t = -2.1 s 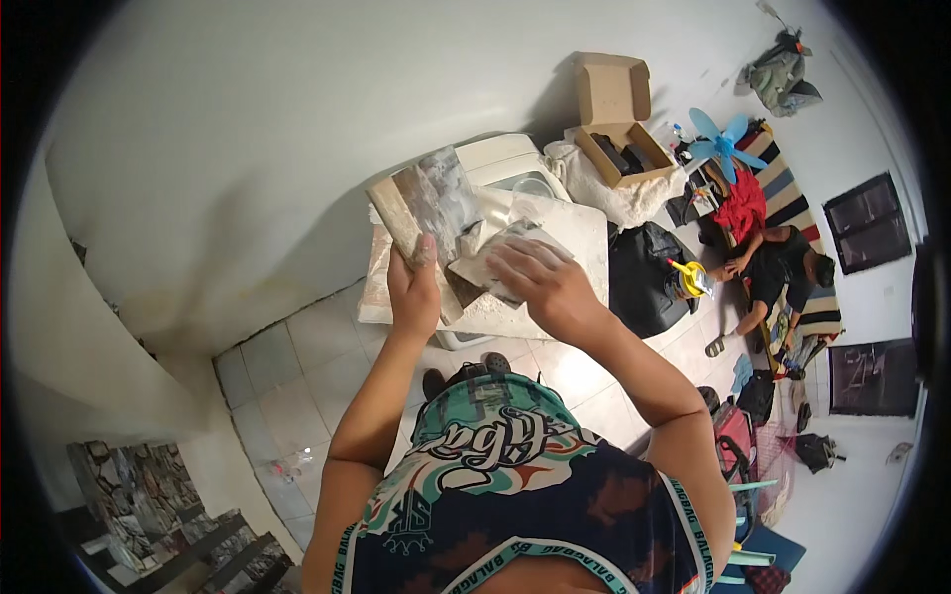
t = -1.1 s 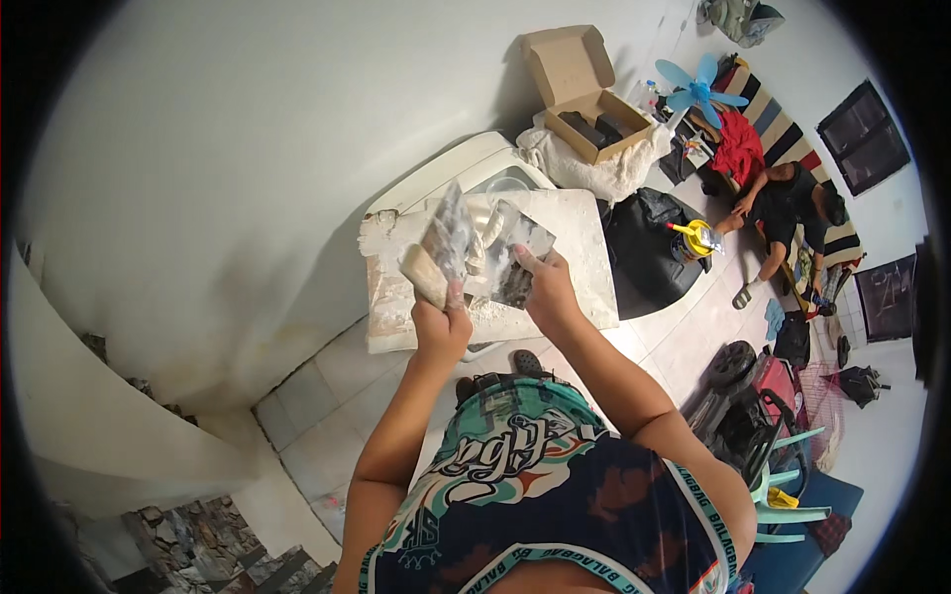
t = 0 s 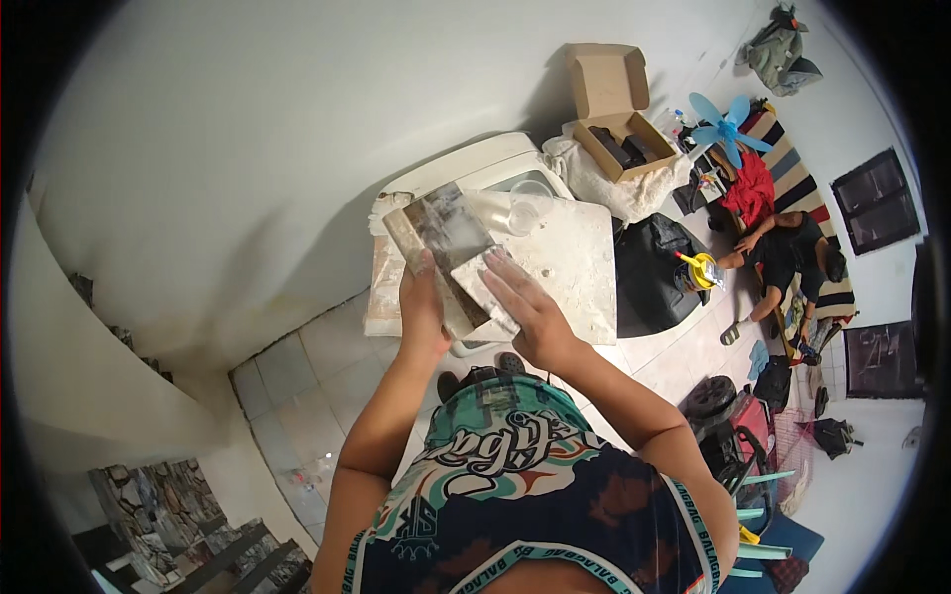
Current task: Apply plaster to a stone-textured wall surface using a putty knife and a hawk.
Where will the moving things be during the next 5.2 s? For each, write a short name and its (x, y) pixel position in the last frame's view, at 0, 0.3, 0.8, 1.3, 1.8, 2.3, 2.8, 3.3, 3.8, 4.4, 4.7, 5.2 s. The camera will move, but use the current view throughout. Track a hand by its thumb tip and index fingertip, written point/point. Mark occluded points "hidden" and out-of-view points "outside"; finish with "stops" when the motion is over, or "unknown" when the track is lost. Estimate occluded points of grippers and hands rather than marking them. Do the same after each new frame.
wide scraper with wooden grip: (446, 249) (454, 264) (411, 256) (417, 285) (478, 334) (457, 351) (430, 403) (329, 472) (291, 476) (230, 494) (234, 498) (211, 480)
small flat metal putty blade: (489, 287) (515, 296) (531, 263) (544, 299) (548, 344) (604, 367) (584, 363) (432, 396) (247, 468) (296, 499) (297, 501) (329, 449)
left hand: (428, 254)/(438, 238) (431, 255)/(444, 248) (376, 262)/(395, 250) (386, 289)/(407, 276) (453, 326)/(477, 323) (447, 367)/(452, 351) (417, 411)/(428, 396) (318, 482)/(323, 463) (282, 492)/(286, 467) (222, 518)/(225, 485) (223, 516)/(225, 482) (210, 501)/(211, 473)
right hand: (523, 318)/(489, 270) (541, 316)/(507, 284) (534, 277)/(533, 262) (552, 304)/(547, 281) (542, 338)/(534, 318) (603, 374)/(596, 355) (587, 358)/(579, 347) (433, 392)/(426, 366) (246, 482)/(225, 433) (329, 505)/(284, 505) (332, 506)/(286, 511) (351, 458)/(320, 446)

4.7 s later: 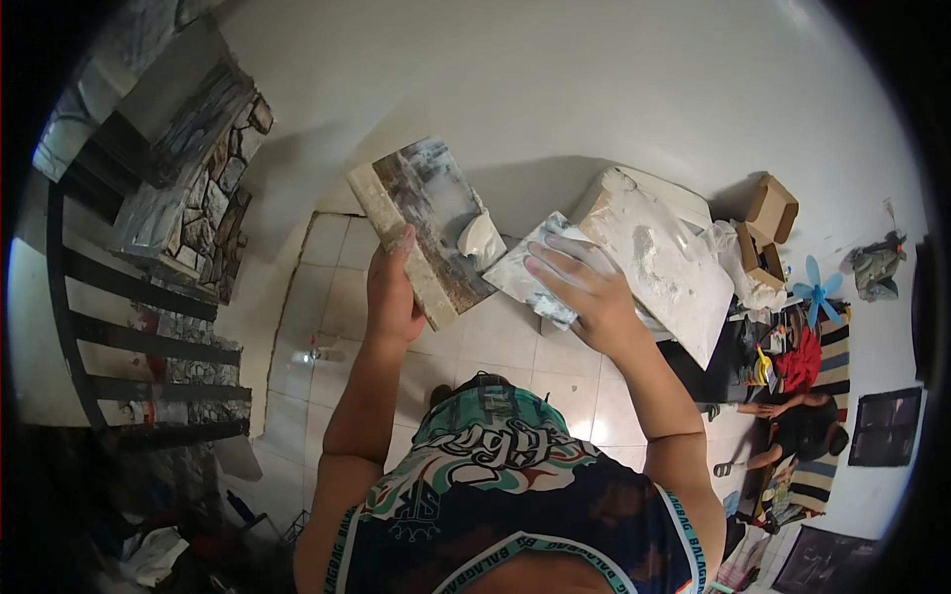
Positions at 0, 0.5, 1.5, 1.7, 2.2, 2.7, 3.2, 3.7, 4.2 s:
wide scraper with wooden grip: (426, 230) (419, 196) (378, 269) (371, 276) (386, 270) (377, 269) (350, 285) (342, 289) (334, 292)
small flat metal putty blade: (544, 267) (555, 267) (680, 42) outside hidden hidden hidden hidden hidden
left hand: (403, 230)/(417, 216) (402, 208)/(411, 197) (357, 274)/(372, 260) (350, 276)/(366, 264) (367, 267)/(385, 258) (356, 271)/(371, 260) (331, 288)/(344, 274) unknown
right hand: (557, 299)/(536, 263) (565, 288)/(552, 258) (704, 61)/(700, 50) outside unknown

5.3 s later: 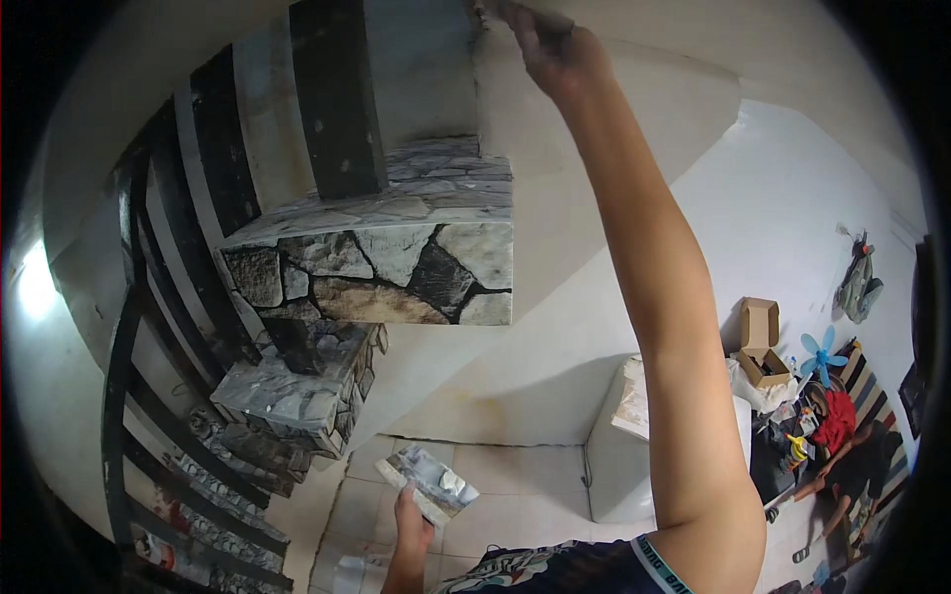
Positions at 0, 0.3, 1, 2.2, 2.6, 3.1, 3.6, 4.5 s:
wide scraper with wooden grip: (428, 483) (422, 485) (496, 425) (419, 456) (399, 473) (405, 477) (398, 480) (386, 507)
small flat metal putty blade: (523, 15) (660, 107) (563, 448) (458, 54) (459, 40) (484, 52) (507, 63) (578, 47)
left hand: (408, 486)/(417, 476) (406, 487)/(416, 477) (485, 421)/(496, 417) (403, 459)/(408, 448) (383, 478)/(391, 468) (387, 482)/(393, 471) (387, 482)/(393, 471) (366, 514)/(375, 499)
right hand: (522, 22)/(509, 8) (675, 119)/(657, 94) (584, 476)/(555, 457) (494, 55)/(468, 42) (494, 42)/(475, 26) (516, 16)/(500, 10) (521, 61)/(504, 61) (587, 53)/(568, 37)

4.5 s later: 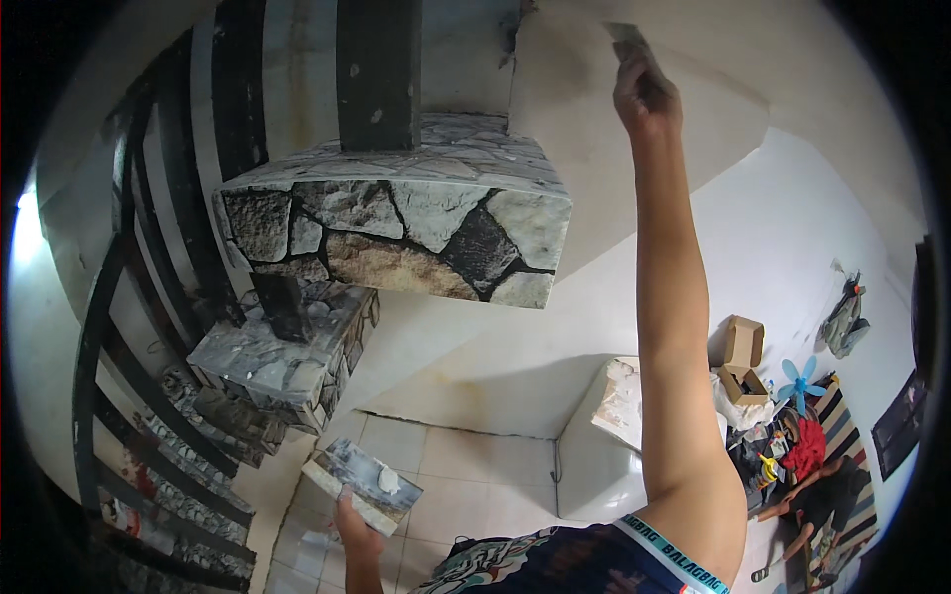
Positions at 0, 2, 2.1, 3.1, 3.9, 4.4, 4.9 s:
wide scraper with wooden grip: (364, 484) (393, 451) (397, 450) (481, 413) (435, 432) (443, 429) (420, 432)
small flat metal putty blade: (632, 48) (733, 106) (747, 127) (539, 450) (665, 340) (545, 42) (546, 22)
left hand: (344, 490)/(354, 475) (372, 450)/(384, 441) (377, 449)/(389, 439) (469, 407)/(482, 403) (418, 431)/(424, 425) (428, 430)/(438, 423) (405, 432)/(411, 423)
right hand: (639, 55)/(623, 36) (745, 114)/(713, 79) (750, 140)/(724, 106) (560, 480)/(530, 463) (676, 321)/(665, 305) (584, 56)/(555, 41) (569, 30)/(547, 10)

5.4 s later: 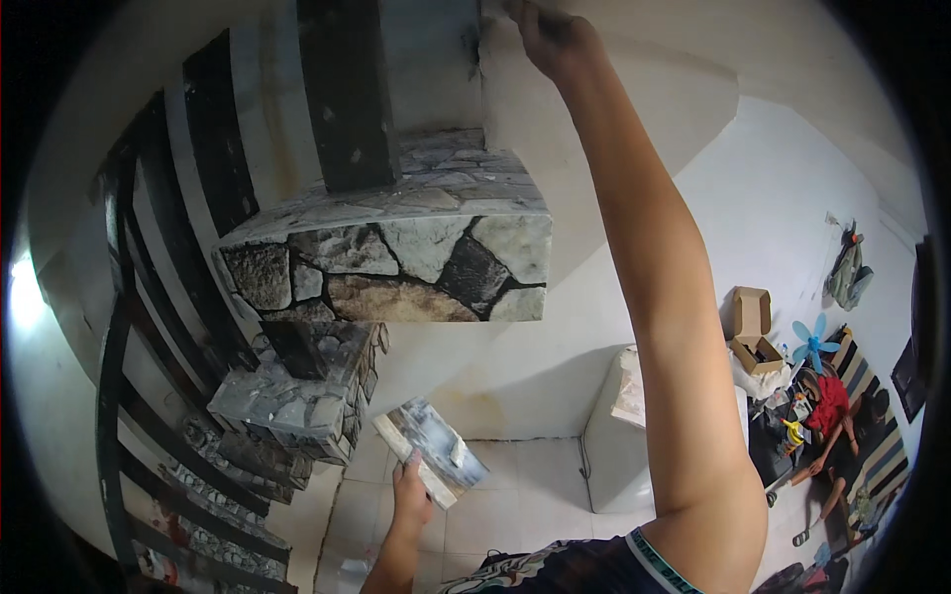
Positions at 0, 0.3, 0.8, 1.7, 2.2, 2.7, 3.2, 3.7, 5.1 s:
wide scraper with wooden grip: (432, 450) (418, 463) (442, 461) (447, 474) (469, 464) (486, 442) (545, 444) (503, 426) (437, 493)
small flat metal putty blade: (532, 13) (603, 37) (512, 18) (631, 54) (711, 171) (619, 423) (598, 462) (609, 414) (488, 16)
left hand: (418, 453)/(423, 445) (401, 465)/(406, 455) (424, 464)/(432, 455) (430, 475)/(438, 467) (451, 466)/(460, 457) (464, 439)/(479, 433) (536, 440)/(547, 439) (488, 430)/(496, 421) (419, 500)/(429, 492)
right hand: (538, 6)/outside (612, 43)/(590, 22) (540, 18)/(517, 6) (629, 51)/(607, 32) (711, 173)/(696, 157) (626, 432)/(621, 417) (620, 488)/(592, 475) (640, 416)/(624, 407) (505, 14)/outside

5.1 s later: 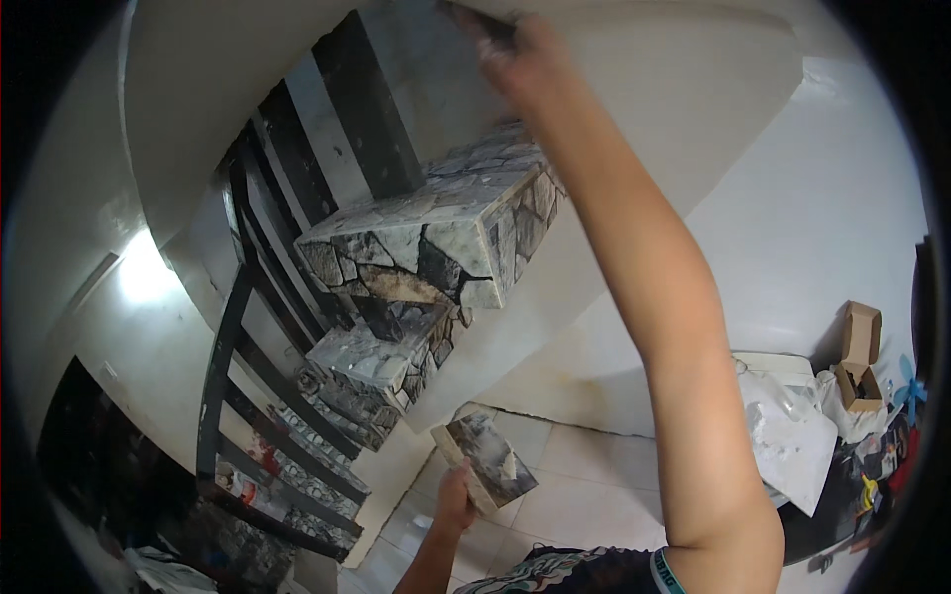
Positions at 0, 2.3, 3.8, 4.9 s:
wide scraper with wooden grip: (484, 460) (484, 458) (521, 425) (463, 477)
small flat metal putty blade: (478, 21) outside (592, 493) (522, 14)
left hand: (465, 461)/(479, 458) (471, 451)/(485, 445) (499, 420)/(517, 422) (443, 470)/(458, 467)
right hand: (490, 15)/outside outside (607, 502)/(597, 495) (528, 4)/outside

